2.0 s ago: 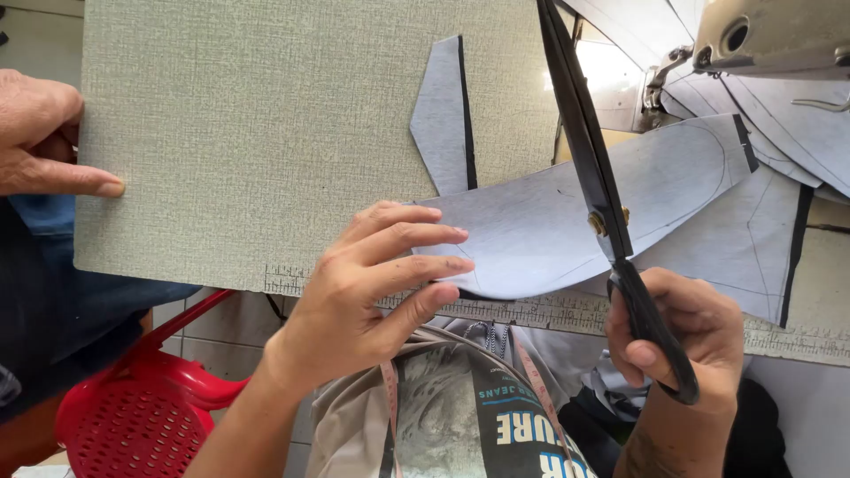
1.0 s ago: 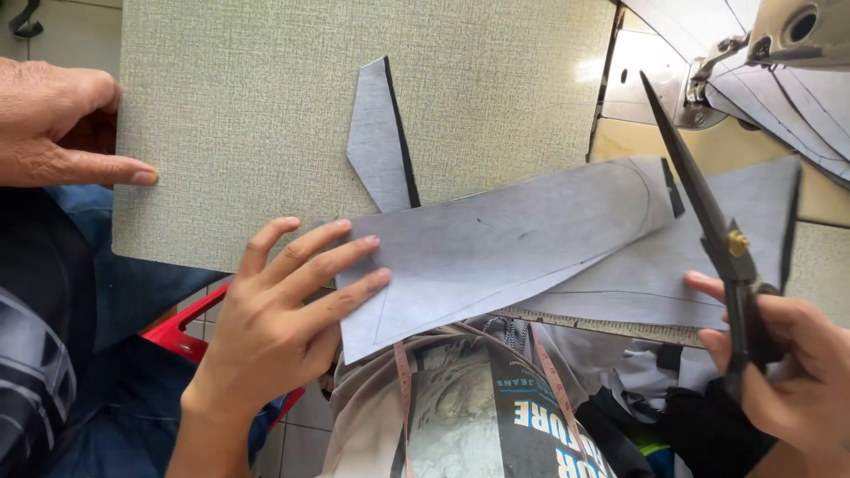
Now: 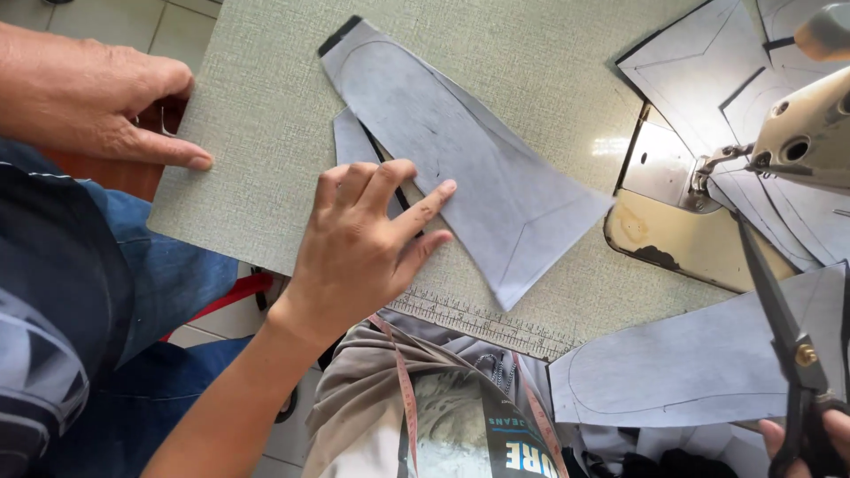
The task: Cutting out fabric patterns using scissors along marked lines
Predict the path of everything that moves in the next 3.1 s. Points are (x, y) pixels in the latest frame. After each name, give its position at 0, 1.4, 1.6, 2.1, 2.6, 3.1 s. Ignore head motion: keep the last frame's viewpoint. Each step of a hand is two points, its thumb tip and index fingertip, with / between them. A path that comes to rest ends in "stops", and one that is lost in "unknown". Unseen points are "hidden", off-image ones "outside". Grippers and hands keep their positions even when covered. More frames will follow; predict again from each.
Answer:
large black tailor's scissors: (800, 356) (603, 424) (584, 404) (581, 400) (588, 414) (579, 402)
long grey fabric pattern piece with black tip: (471, 173) (392, 208) (387, 211) (383, 208) (378, 214) (381, 222)
left hand: (453, 234)/(450, 187) (460, 216)/(462, 184) (460, 222)/(462, 192) (458, 223)/(461, 193) (459, 228)/(459, 198) (461, 237)/(464, 208)
right hand: (764, 429)/(824, 412) outside outside outside outside outside

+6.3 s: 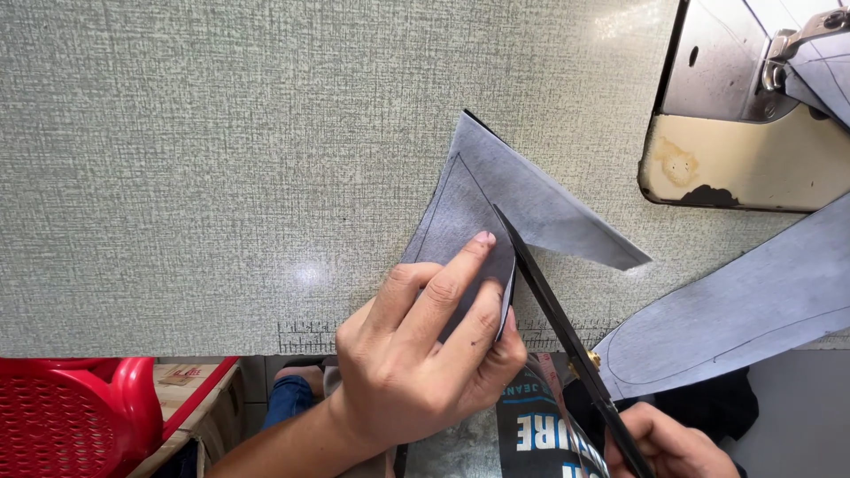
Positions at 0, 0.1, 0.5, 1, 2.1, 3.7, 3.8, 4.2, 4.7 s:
large black tailor's scissors: hidden (579, 354) (577, 352) (568, 338) (652, 247) (633, 369) (629, 365) (610, 343) (600, 354)
long grey fabric pattern piece with black tip: (458, 252) (457, 253) (457, 247) (454, 244) (306, 190) (348, 191) (350, 188) (337, 181) (302, 172)
left hand: (504, 306)/(495, 290) (503, 313)/(496, 293) (503, 312)/(492, 290) (504, 309)/(493, 289) (511, 288)/(486, 266) (431, 260)/(381, 163) (437, 262)/(384, 162) (436, 262)/(375, 164) (478, 283)/(448, 266)

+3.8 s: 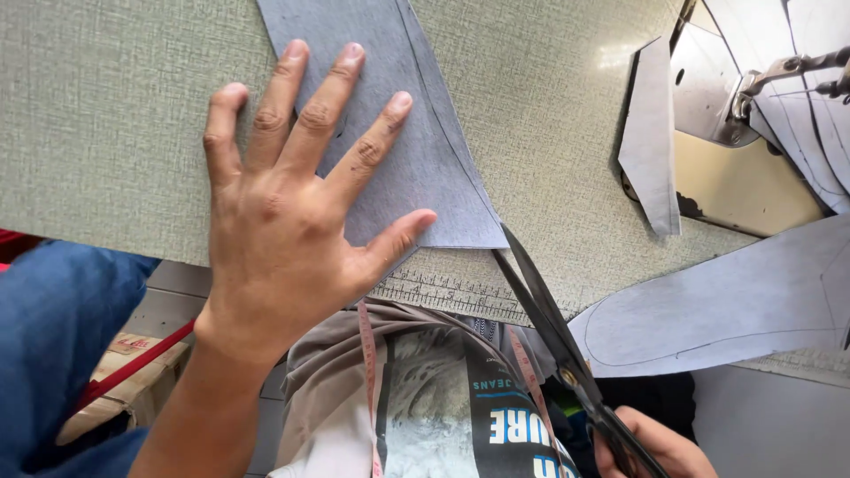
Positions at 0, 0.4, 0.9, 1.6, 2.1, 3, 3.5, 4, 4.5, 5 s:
large black tailor's scissors: (587, 375) (573, 343) (564, 347) (554, 354) (560, 332) (551, 324) (561, 347) (548, 346) (529, 339) (517, 337)
long grey fabric pattern piece with black tip: (372, 119) (363, 107) (340, 80) (341, 61) (352, 87) (345, 69) (380, 134) (393, 162) (400, 186) (411, 207)
left hand: (435, 208)/(407, 101) (436, 203)/(400, 99) (474, 216)/(450, 197) (479, 210)/(456, 202) (454, 200)/(435, 213) (450, 206)/(434, 213) (403, 189)/(358, 94) (422, 218)/(376, 133) (439, 238)/(391, 160) (442, 257)/(396, 188)

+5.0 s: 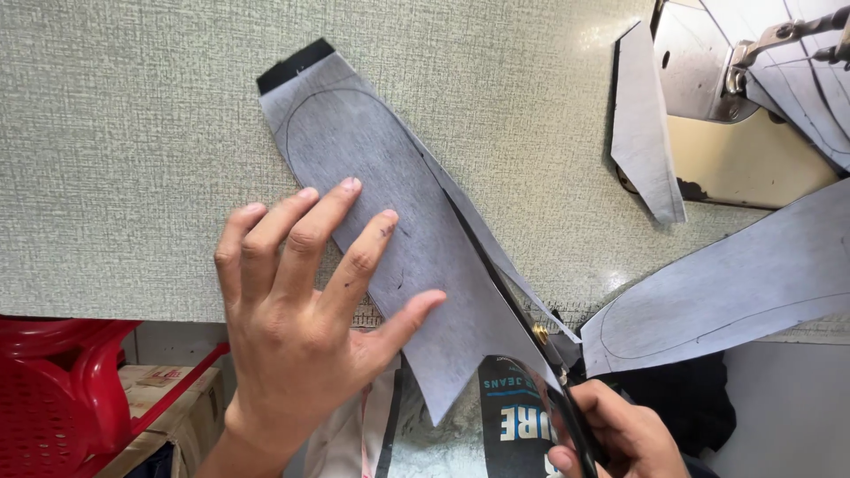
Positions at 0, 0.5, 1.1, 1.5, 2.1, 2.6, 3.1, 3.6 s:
large black tailor's scissors: (534, 335) (541, 337) (524, 332) (525, 326) (532, 326) (550, 331) (559, 334) (568, 339)
long grey fabric pattern piece with black tip: (405, 239) (422, 270) (417, 276) (410, 275) (389, 273) (373, 276) (367, 280) (364, 284)
left hand: (443, 283)/(388, 222) (415, 249)/(373, 204) (416, 259)/(377, 214) (412, 267)/(377, 221) (411, 259)/(373, 231) (382, 273)/(368, 245) (350, 269)/(362, 268) (337, 277)/(342, 303)
right hand: (548, 453)/(559, 432) (551, 451)/(563, 428) (542, 450)/(546, 426) (548, 448)/(561, 431) (557, 445)/(569, 429) (578, 438)/(589, 433) (596, 435)/(604, 435) (612, 440)/(623, 439)

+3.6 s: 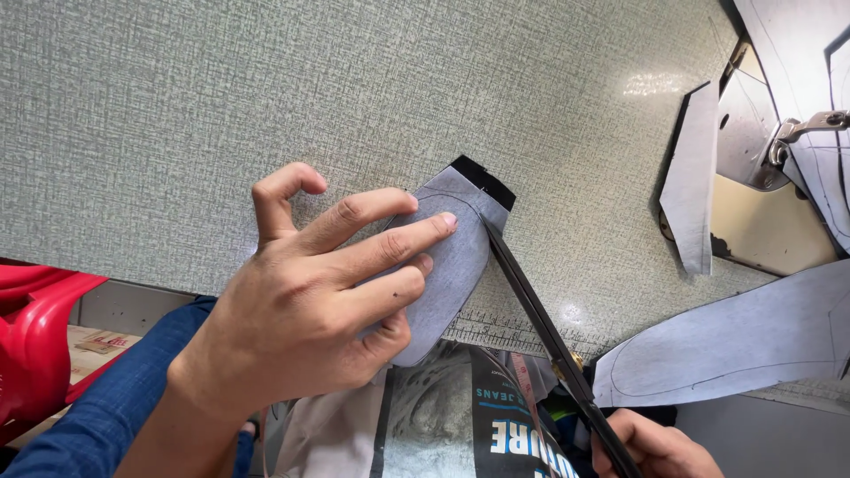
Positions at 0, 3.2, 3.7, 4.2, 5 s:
large black tailor's scissors: (566, 365) hidden hidden (545, 375) (725, 267)
long grey fabric pattern piece with black tip: (425, 285) (360, 181) (349, 148) (356, 126) outside
left hand: (400, 273)/(397, 301) (469, 279)/(483, 273) (471, 275)/(474, 284) (466, 280)/(467, 292) unknown

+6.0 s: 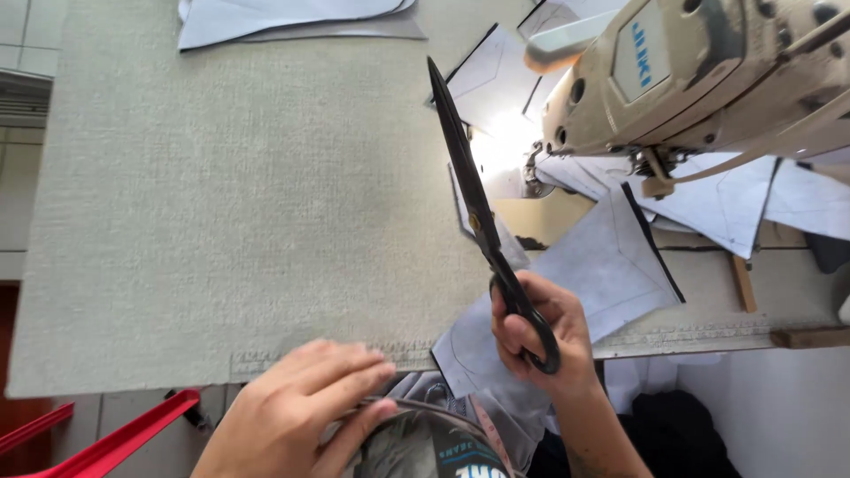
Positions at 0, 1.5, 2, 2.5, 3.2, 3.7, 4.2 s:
large black tailor's scissors: (482, 226) (494, 252) (492, 250) (497, 252) (525, 372) (540, 437) (524, 420)
long grey fabric pattern piece with black wide edge: (584, 285) (321, 281) (323, 252) (373, 263) (285, 302) (297, 298) (300, 297)
angular grey fabric offcut: (467, 212) (467, 212) (467, 212) (305, 197) (277, 219) stops
left hand: (397, 410)/(397, 373) (216, 299)/(195, 296) (242, 288)/(215, 291) (337, 302)/(349, 260) (339, 287)/(339, 287) (366, 285)/(359, 259) (365, 288)/(358, 262)
right hand: (506, 321)/(498, 315) (520, 350)/(516, 337) (518, 348)/(513, 334) (526, 345)/(515, 328) unknown

